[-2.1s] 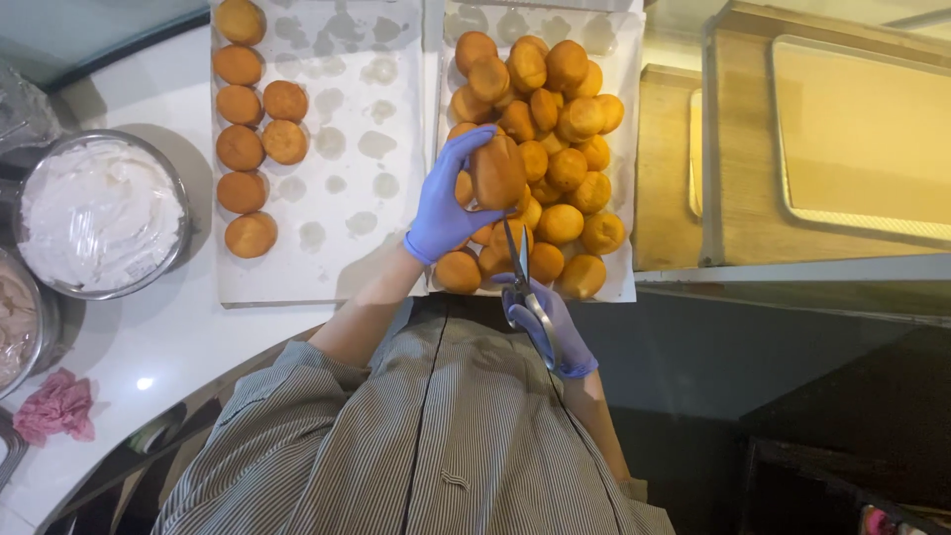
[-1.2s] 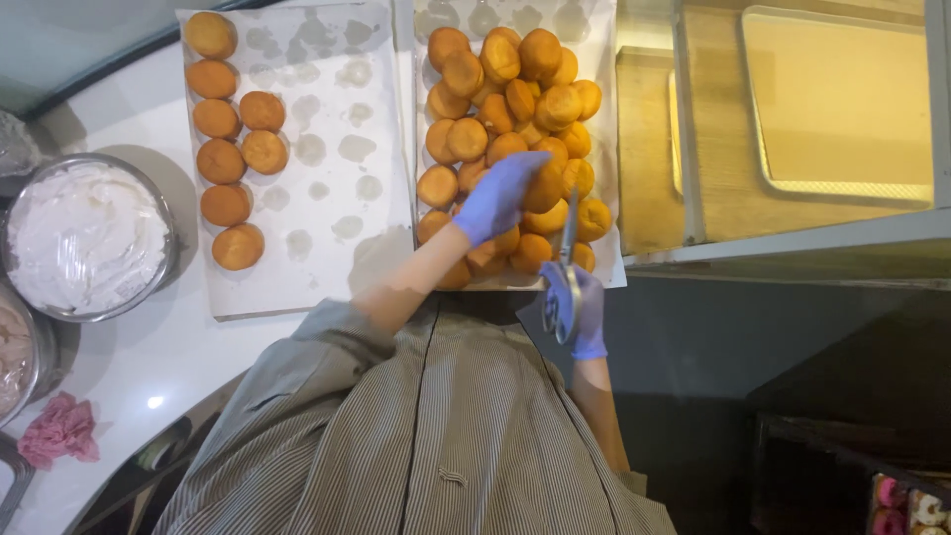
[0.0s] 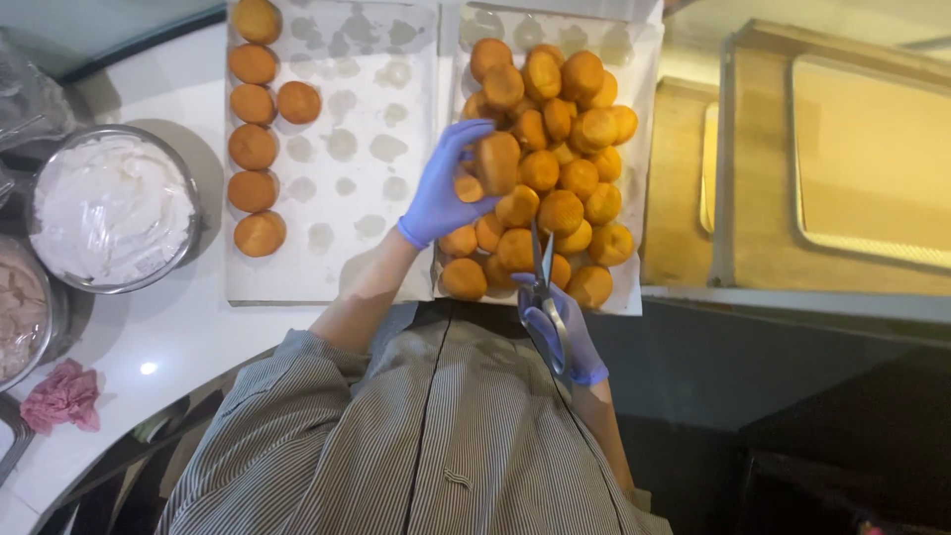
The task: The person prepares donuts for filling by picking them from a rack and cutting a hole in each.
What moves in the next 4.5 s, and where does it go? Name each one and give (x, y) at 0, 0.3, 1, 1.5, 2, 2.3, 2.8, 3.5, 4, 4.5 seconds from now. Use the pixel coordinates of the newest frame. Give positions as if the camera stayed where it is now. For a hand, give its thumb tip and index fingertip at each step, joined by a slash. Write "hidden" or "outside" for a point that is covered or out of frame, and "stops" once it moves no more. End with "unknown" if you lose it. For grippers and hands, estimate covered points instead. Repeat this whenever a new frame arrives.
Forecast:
metal scissors: (542, 291) (555, 297) (556, 291) (633, 308) (593, 297) (574, 291) (547, 289) (561, 294) (583, 275) (562, 263)
light golden donut: (496, 163) (563, 191) (562, 231) (579, 223) (579, 237) stops
golden-brown donut: (299, 103) (299, 103) (299, 103) (299, 103) (309, 107) (314, 109) (550, 164) (566, 234) (573, 158) (562, 149)
pale golden donut: (256, 19) (256, 19) (256, 19) (256, 19) (256, 19) (256, 19) (256, 19) (256, 19) (256, 19) outside
left hand: (497, 193)/(486, 125) (535, 221)/(549, 153) (540, 236)/(556, 184) (578, 262)/(592, 238) (322, 99)/(314, 63) (321, 117)/(309, 85) (534, 205)/(533, 135) (544, 249)/(555, 191) (554, 180)/(574, 148) (297, 18)/outside
right hand: (525, 310)/(514, 278) (535, 316)/(523, 280) (527, 293)/(534, 286) (600, 311)/(601, 312) (571, 305)/(569, 296) (552, 298)/(550, 287) (531, 306)/(519, 278) (541, 298)/(534, 293) (561, 276)/(559, 288) (546, 275)/(537, 268)

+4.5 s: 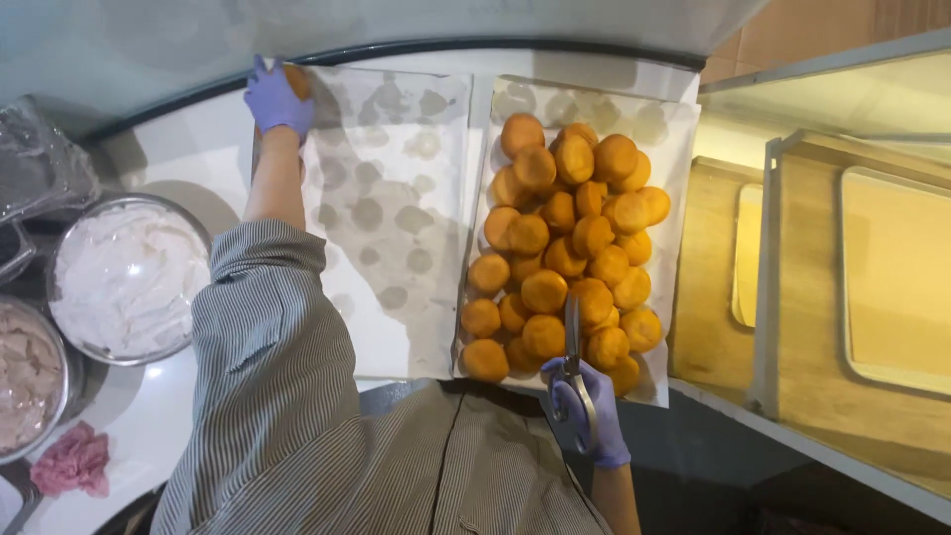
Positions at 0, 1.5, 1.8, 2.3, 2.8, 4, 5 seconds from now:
metal scissors: (572, 369) (565, 421) (549, 418) (573, 402) (565, 422) (549, 421) (573, 409)
pale golden donut: (291, 83) outside (582, 520) (493, 382) (501, 379) stops
golden-brown donut: (263, 360) (263, 360) (263, 360) (263, 360) (267, 327) (550, 415) (499, 326)
left hand: (313, 97)/(284, 66) (549, 383)/(576, 343) (533, 371)/(551, 331) (486, 358)/(488, 308) (276, 323)/(252, 307) (535, 403)/(547, 352) (403, 249)/(387, 234)
right hand: (555, 383)/(546, 370) (546, 440)/(530, 393) (533, 433)/(517, 405) (554, 410)/(549, 419) (546, 435)/(538, 425) (537, 440)/(522, 417) (552, 416)/(549, 421)

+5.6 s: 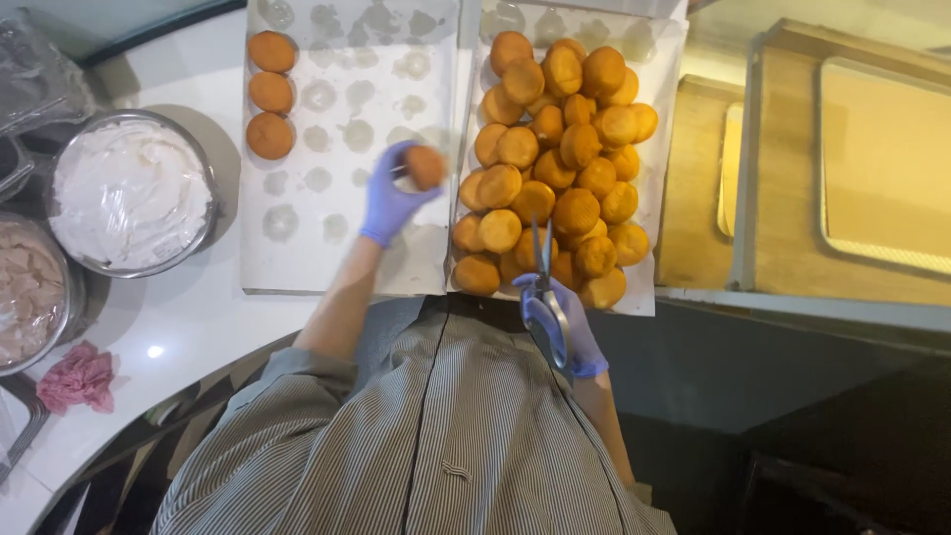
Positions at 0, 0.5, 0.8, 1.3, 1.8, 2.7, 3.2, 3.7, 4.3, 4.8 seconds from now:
metal scissors: (544, 285) (555, 292) (562, 282) (569, 281) (578, 275) (562, 297) (567, 284) (597, 272) (588, 257) (551, 271)
golden-brown donut: (423, 166) (585, 220) (581, 221) (548, 164) (543, 139) stops
golden-brown donut: (270, 135) (270, 135) (270, 135) (270, 135) (288, 146) (603, 198) (591, 231) (562, 178) (575, 164) (575, 164)
golden-brown donut: (270, 92) (270, 92) (270, 92) (270, 92) (270, 92) (270, 92) (270, 92) (270, 92) (286, 99) (500, 115)
left hand: (440, 190)/(409, 146) (541, 233)/(563, 182) (542, 239)/(553, 177) (525, 180)/(525, 135) (309, 159)/(266, 144) (545, 223)/(565, 155) (551, 239)/(559, 162) (553, 194)/(565, 148) (297, 115)/(268, 83) (501, 166)/(480, 93)
right hand: (529, 297)/(518, 285) (542, 306)/(527, 286) (545, 287)/(535, 288) (551, 284)/(549, 290) (566, 276)/(553, 278) (548, 314)/(529, 281) (546, 284)/(539, 277) (574, 272)/(573, 281) (569, 263)/(566, 258) (536, 288)/(522, 262)

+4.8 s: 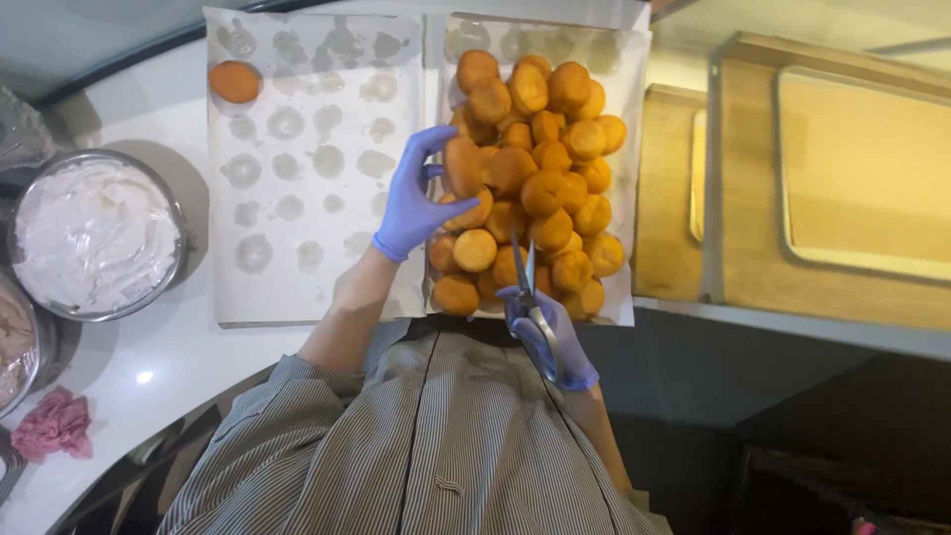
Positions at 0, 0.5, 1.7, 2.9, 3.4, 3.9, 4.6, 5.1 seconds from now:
metal scissors: (529, 302) (543, 319) (554, 274) (562, 322) (555, 295) (585, 310) (429, 348) (323, 403)
pink cloth: (54, 425) (54, 425) (54, 425) (54, 425) (54, 425) (54, 425) (54, 425) (203, 438)
golden-brown donut: (462, 166) (562, 265) (523, 118) stops
golden-brown donut: (235, 82) (235, 82) (235, 82) (564, 247) (551, 219) (588, 108) (565, 130) (565, 130)
left hand: (473, 199)/(447, 129) (527, 265)/(550, 217) (296, 72)/(258, 51) (538, 266)/(565, 212) (528, 234)/(547, 174) (575, 139)/(584, 104) (207, 408)/(176, 418) (213, 407)/(207, 395)
right hand: (514, 321)/(500, 293) (527, 337)/(511, 302) (544, 292)/(526, 288) (549, 339)/(526, 304) (530, 299)/(533, 309) (562, 320)/(561, 319) (428, 375)/(430, 363) (325, 414)/(322, 430)

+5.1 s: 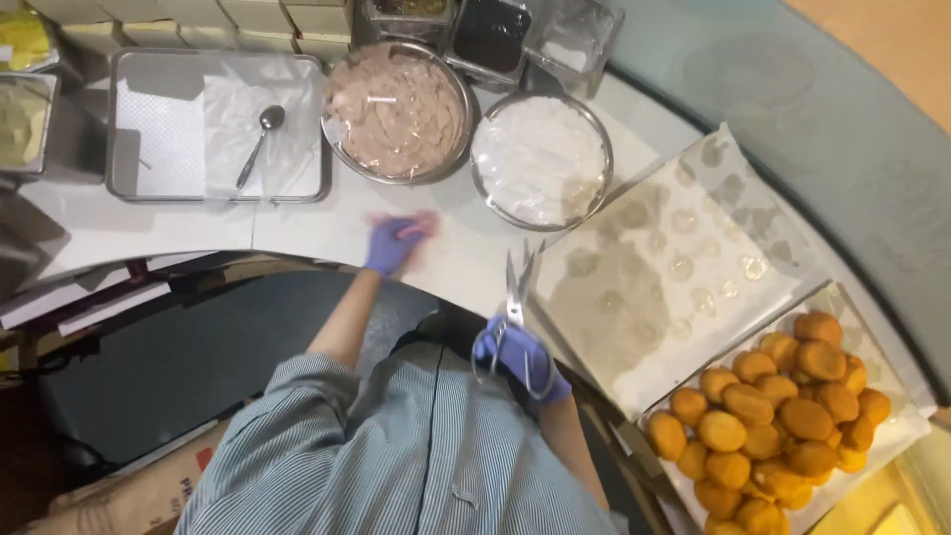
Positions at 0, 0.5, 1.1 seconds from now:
metal scissors: (514, 314) (445, 278) (437, 247)
pink cloth: (407, 233) (434, 238) (334, 223)
left hand: (415, 227)/(418, 217) (438, 243)/(444, 236) (331, 207)/(336, 204)
right hand: (508, 320)/(487, 325) (435, 287)/(427, 291) (427, 263)/(443, 254)

